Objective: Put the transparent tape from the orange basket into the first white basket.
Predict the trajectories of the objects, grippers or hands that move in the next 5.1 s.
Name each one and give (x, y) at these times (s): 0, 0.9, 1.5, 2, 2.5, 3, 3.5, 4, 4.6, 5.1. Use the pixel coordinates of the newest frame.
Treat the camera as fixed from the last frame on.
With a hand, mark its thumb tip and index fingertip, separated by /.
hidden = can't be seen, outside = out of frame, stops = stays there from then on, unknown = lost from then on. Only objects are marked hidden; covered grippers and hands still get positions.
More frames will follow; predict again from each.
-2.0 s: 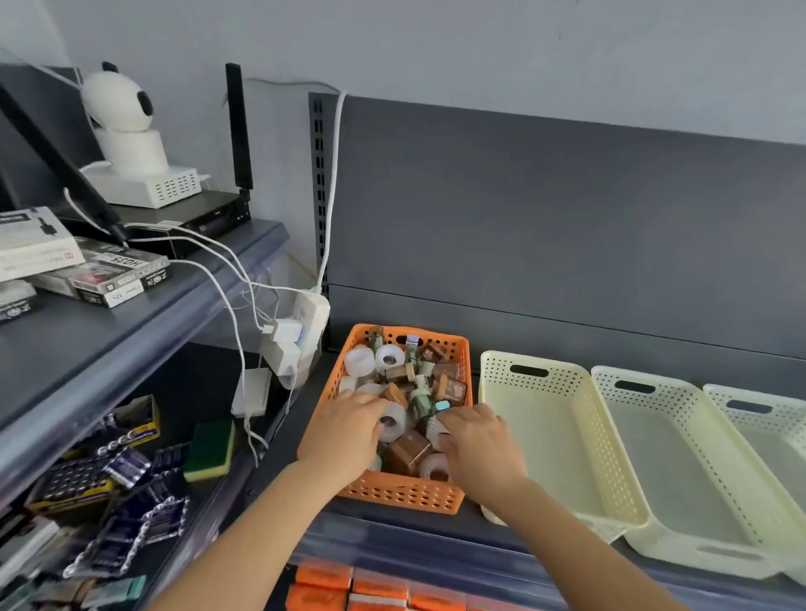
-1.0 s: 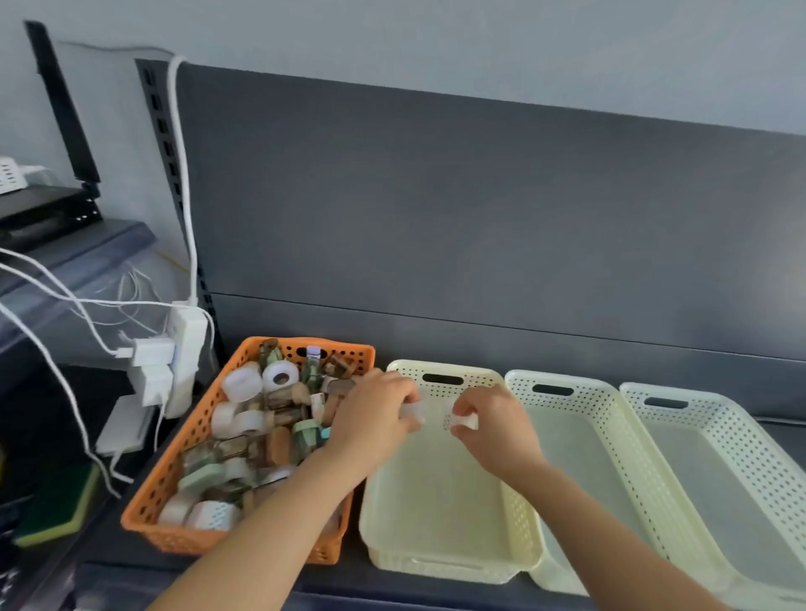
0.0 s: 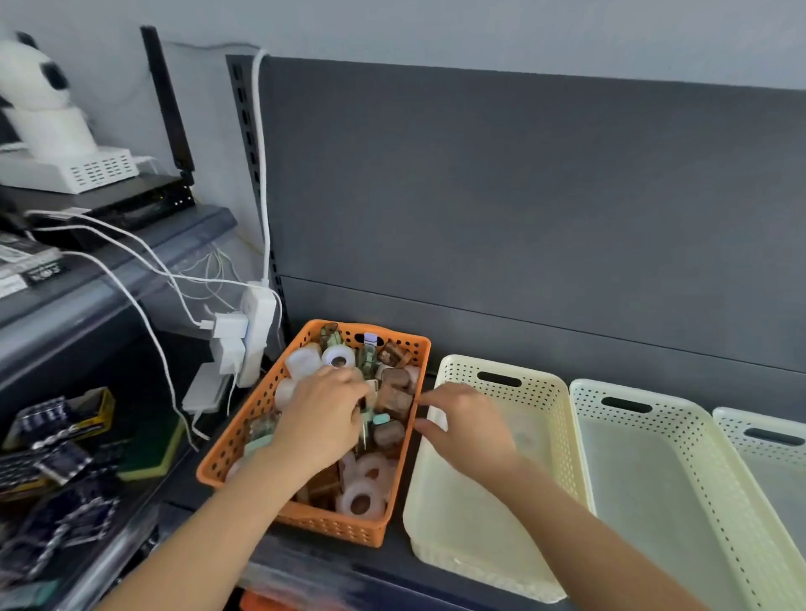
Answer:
brown pencil sharpener: (353, 406) (399, 379) (639, 439) (622, 446) (612, 445) (602, 445) stops
green pencil sharpener: (381, 408) (430, 386) (671, 461) (633, 444) stops
brown translucent pencil sharpener: (322, 485) (322, 485) hidden hidden hidden (322, 478) (316, 455) (328, 410) (569, 429) (625, 505)
brown translucent pencil sharpener: hidden hidden hidden hidden hidden (392, 389) (392, 389) (388, 386) (619, 443) (660, 504)
left hand: (360, 398)/(377, 383) (404, 394)/(399, 344) (634, 443)/(634, 429) (589, 438)/(594, 432) (547, 418)/(545, 414) (308, 472)/(312, 472) (328, 464)/(314, 446) (338, 415)/(328, 384) (583, 447)/(578, 409) (601, 486)/(602, 476)
right hand: (414, 414)/(411, 394) (417, 407)/(431, 370) (661, 477)/(666, 445) (668, 460)/(652, 445) (587, 426)/(578, 405) (379, 472)/(367, 464) (384, 426)/(369, 406) (384, 400)/(389, 362) (616, 452)/(618, 425) (694, 507)/(663, 495)

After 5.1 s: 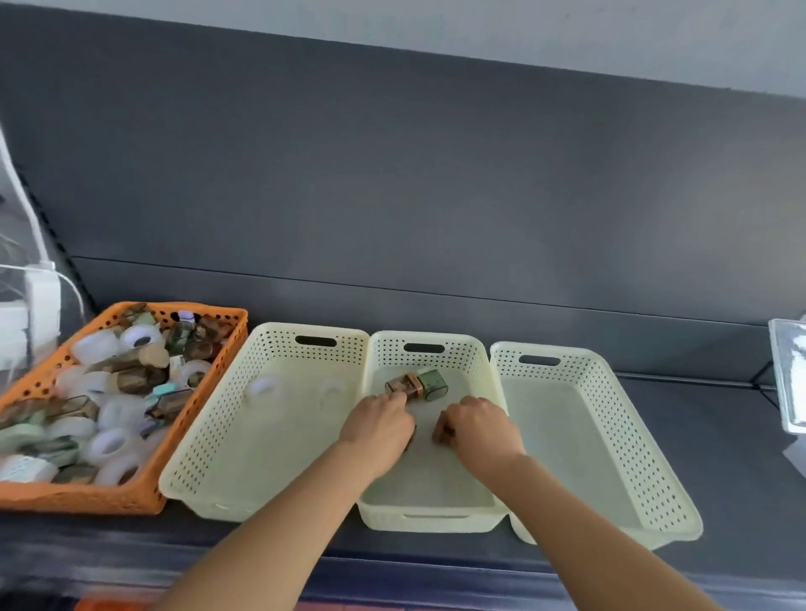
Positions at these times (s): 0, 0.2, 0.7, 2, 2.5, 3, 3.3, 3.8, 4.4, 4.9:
transparent tape roll: (25, 471) (25, 471) (25, 471) (24, 450) (228, 381) (257, 406) (271, 418) stops
transparent tape roll: hidden hidden hidden (121, 441) (280, 390) (298, 407) (308, 417) (324, 433) stops
transparent tape roll: hidden hidden hidden hidden hidden hidden hidden hidden (84, 417) (231, 348)
transparent tape roll: hidden hidden hidden hidden hidden hidden hidden hidden (143, 442) (273, 352)
left hand: (387, 421)/(393, 413) (387, 420)/(397, 412) (284, 391)/(292, 383) (17, 452)/(27, 440) (224, 384)/(226, 384) (247, 429)/(262, 433) (213, 406)/(226, 404) (117, 455)/(141, 437) (69, 405)/(55, 401) (239, 364)/(233, 335)
right hand: (460, 425)/(443, 421) (455, 424)/(443, 419) (344, 395)/(340, 381) (104, 427)/(117, 431) (277, 382)/(281, 389) (326, 429)/(328, 439) (255, 422)/(263, 420) (145, 434)/(155, 441) (150, 426)/(158, 428) (281, 351)/(280, 361)

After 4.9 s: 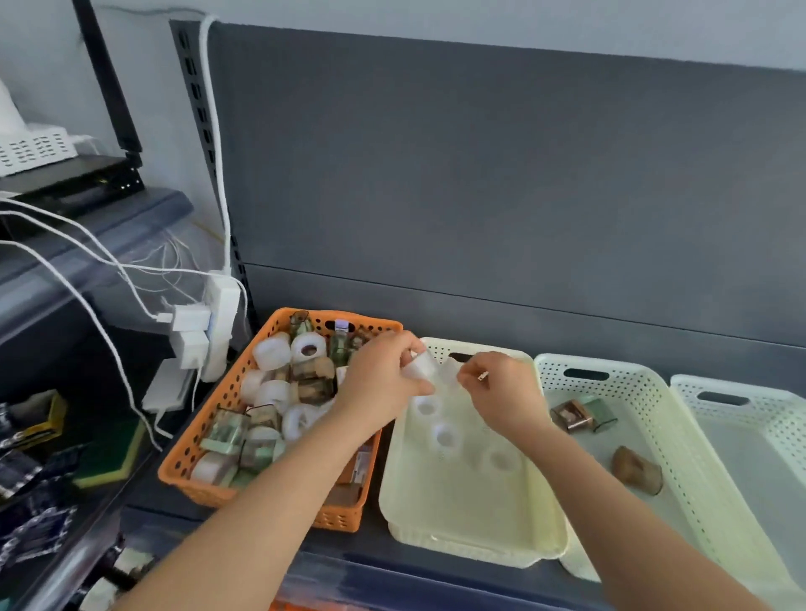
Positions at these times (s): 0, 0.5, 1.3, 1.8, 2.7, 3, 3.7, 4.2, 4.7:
transparent tape roll: (421, 367) (456, 382) (435, 384) stops
transparent tape roll: (452, 372) (479, 386) (473, 389) stops
green pencil sharpener: (225, 432) (225, 432) (225, 432) (308, 420) (471, 395) (609, 460) (595, 496) (586, 520) (586, 520)
brown translucent pencil sharpener: hidden (355, 416) (355, 413) (355, 411) (508, 394) (643, 454) (644, 502) (653, 507) (662, 512)
left hand: (434, 385)/(426, 354) (436, 394)/(450, 387) (388, 365)/(396, 362) (235, 431)/(255, 422) (483, 405)/(478, 354) (626, 469)/(612, 428) (597, 501)/(595, 490) (472, 452)/(473, 436) (239, 452)/(233, 470)
right hand: (466, 372)/(463, 383) (490, 390)/(490, 394) (429, 387)/(421, 370) (354, 418)/(355, 393) (496, 400)/(514, 371) (624, 458)/(625, 433) (641, 484)/(642, 485) (542, 453)/(527, 430) (305, 465)/(299, 444)

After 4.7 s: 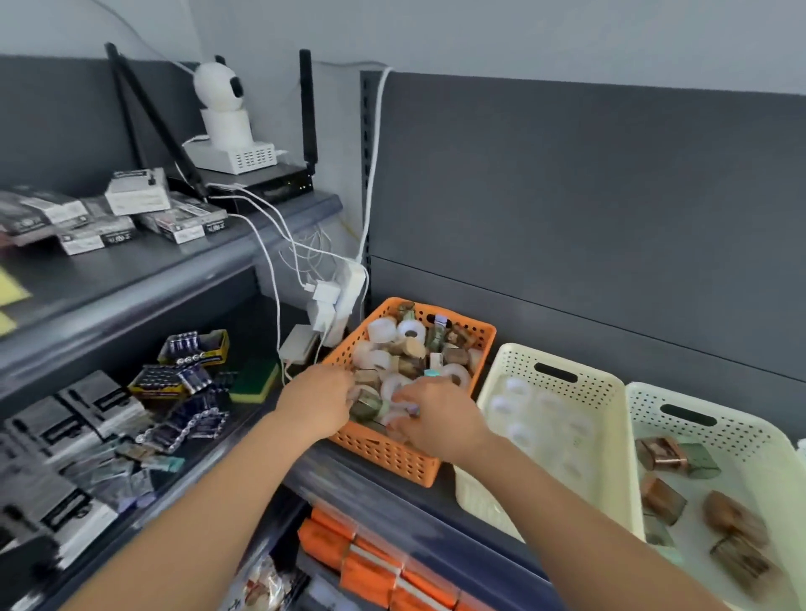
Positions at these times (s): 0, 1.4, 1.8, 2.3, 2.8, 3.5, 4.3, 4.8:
brown sharpener with tan cap: hidden (481, 379) (670, 478) (676, 523) (683, 532) (681, 530) stops
green pencil sharpener: (365, 403) (529, 401) (724, 504) (725, 529) (701, 519) (729, 529) stops
transparent tape roll: hidden hidden hidden hidden hidden hidden (377, 407) (461, 388)
transparent tape roll: hidden hidden hidden hidden hidden hidden (401, 388) (491, 372)
left hand: (350, 392)/(343, 404) (483, 366)/(485, 343) (687, 492)/(694, 466) (673, 524)/(679, 515) (694, 522)/(682, 513) (446, 398)/(447, 393) (362, 396)/(381, 389) (461, 391)/(463, 384)
right hand: (398, 412)/(395, 398) (523, 410)/(533, 390) (720, 517)/(713, 480) (732, 545)/(720, 506) (713, 504)/(703, 478) (522, 416)/(516, 392) (425, 404)/(411, 392) (493, 385)/(497, 372)

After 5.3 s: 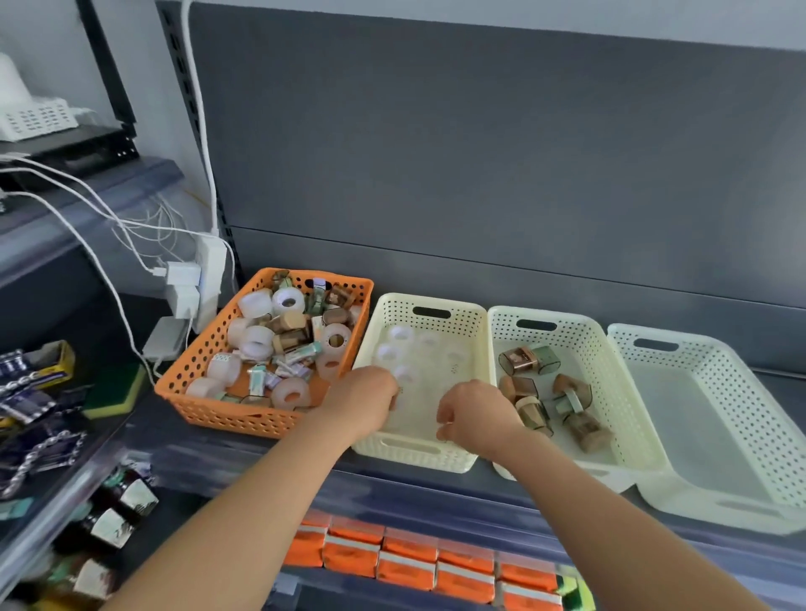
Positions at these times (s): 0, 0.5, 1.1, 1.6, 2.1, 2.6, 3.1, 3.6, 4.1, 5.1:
transparent tape roll: (364, 374) (388, 401) hidden hidden hidden (387, 410) stops
transparent tape roll: (205, 389) (205, 389) hidden hidden (296, 329) (411, 328) stops
transparent tape roll: (291, 394) (291, 394) (287, 393) (284, 388) (335, 334) (439, 328) (443, 332) stops
brown sharpener with tan cap: hidden hidden hidden hidden hidden (290, 319) (290, 319) (283, 326) (276, 332) (375, 293)
brown sharpener with tan cap: hidden hidden hidden hidden hidden (289, 344) (289, 344) (291, 342) (293, 341) (393, 313)
left hand: (378, 399)/(386, 403) (374, 387)/(390, 381) (207, 375)/(223, 378) (215, 387)/(213, 387) (297, 330)/(290, 332) (399, 325)/(405, 326) (395, 339)/(416, 330) (353, 310)/(357, 312) (260, 331)/(283, 312) (368, 295)/(375, 275)
right hand: (440, 429)/(439, 420) (409, 415)/(419, 410) (288, 382)/(289, 380) (281, 380)/(290, 385) (332, 329)/(334, 335) (441, 330)/(448, 344) (464, 337)/(456, 339) (391, 317)/(392, 312) (296, 341)/(288, 318) (381, 316)/(396, 303)

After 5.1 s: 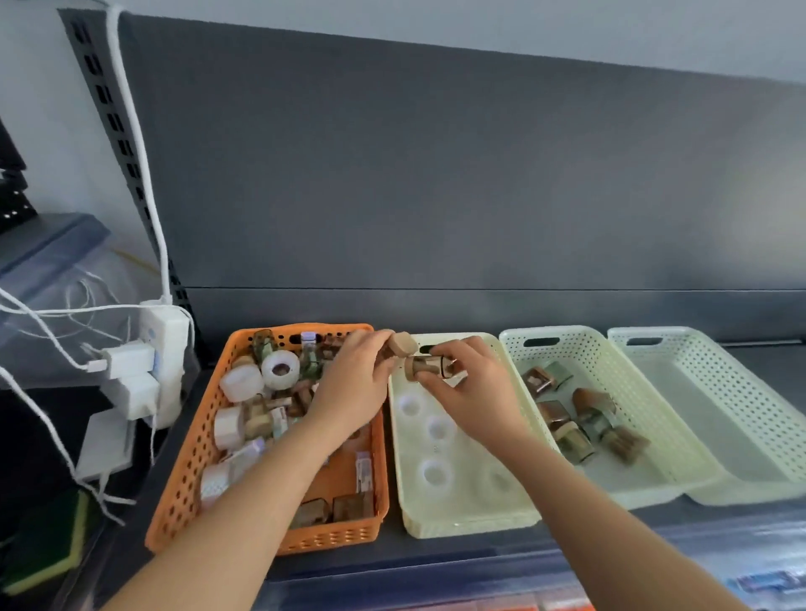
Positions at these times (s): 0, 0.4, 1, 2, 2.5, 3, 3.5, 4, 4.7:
brown sharpener with tan cap: (399, 346) (553, 371) (558, 399) (544, 393) stops
brown sharpener with tan cap: (428, 367) (588, 383) (577, 406) (572, 394) stops
transparent tape roll: (217, 483) (217, 483) (217, 483) hidden hidden (248, 449) (415, 420) (446, 487) hidden
transparent tape roll: (244, 464) (244, 464) (244, 464) (257, 470) (264, 474) (280, 435) (442, 396) (480, 480) hidden
left hand: (396, 352)/(395, 326) (553, 374)/(554, 349) (544, 407)/(551, 397) (296, 431)/(306, 424) (225, 472)/(240, 444) (259, 457)/(262, 431) (432, 423)/(422, 417) (438, 484)/(441, 489) (318, 466)/(320, 465)
right hand: (419, 374)/(429, 355) (583, 389)/(589, 373) (588, 398)/(566, 395) (381, 410)/(366, 398) (274, 481)/(279, 461) (272, 435)/(277, 407) (454, 386)/(452, 372) (472, 471)/(474, 464) (373, 455)/(369, 455)

